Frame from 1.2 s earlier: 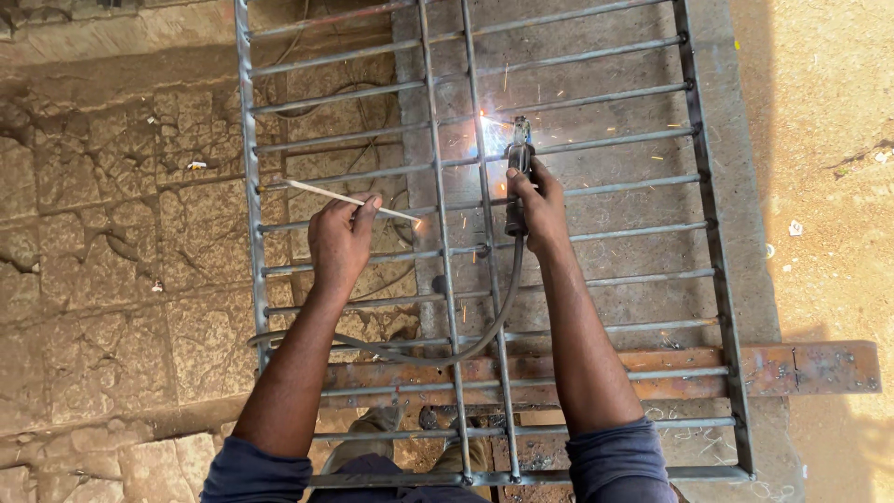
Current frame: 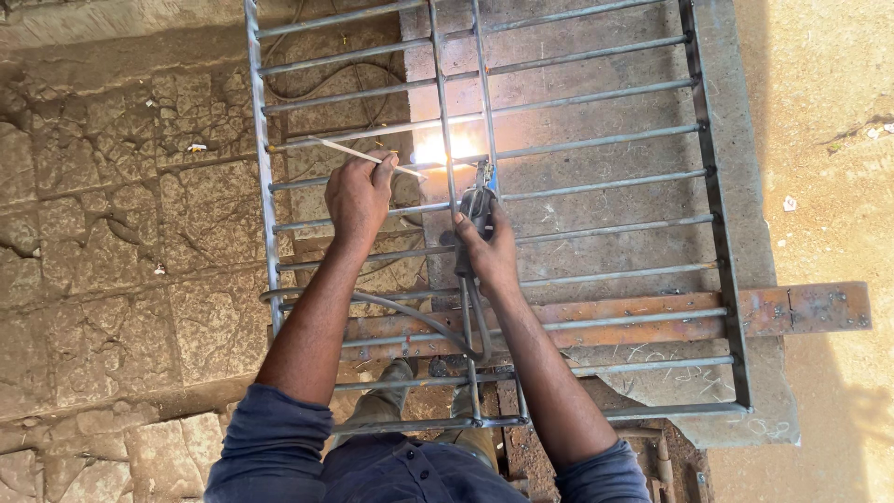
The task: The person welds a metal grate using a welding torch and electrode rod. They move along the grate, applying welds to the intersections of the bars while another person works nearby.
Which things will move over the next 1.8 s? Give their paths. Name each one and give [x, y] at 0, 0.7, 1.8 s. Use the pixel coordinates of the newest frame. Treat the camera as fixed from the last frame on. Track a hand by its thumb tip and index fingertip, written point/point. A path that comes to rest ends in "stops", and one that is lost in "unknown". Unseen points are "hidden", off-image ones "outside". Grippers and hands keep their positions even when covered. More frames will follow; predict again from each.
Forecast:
right hand: [458, 215]/[487, 198] [450, 213]/[459, 208] [473, 205]/[465, 208]

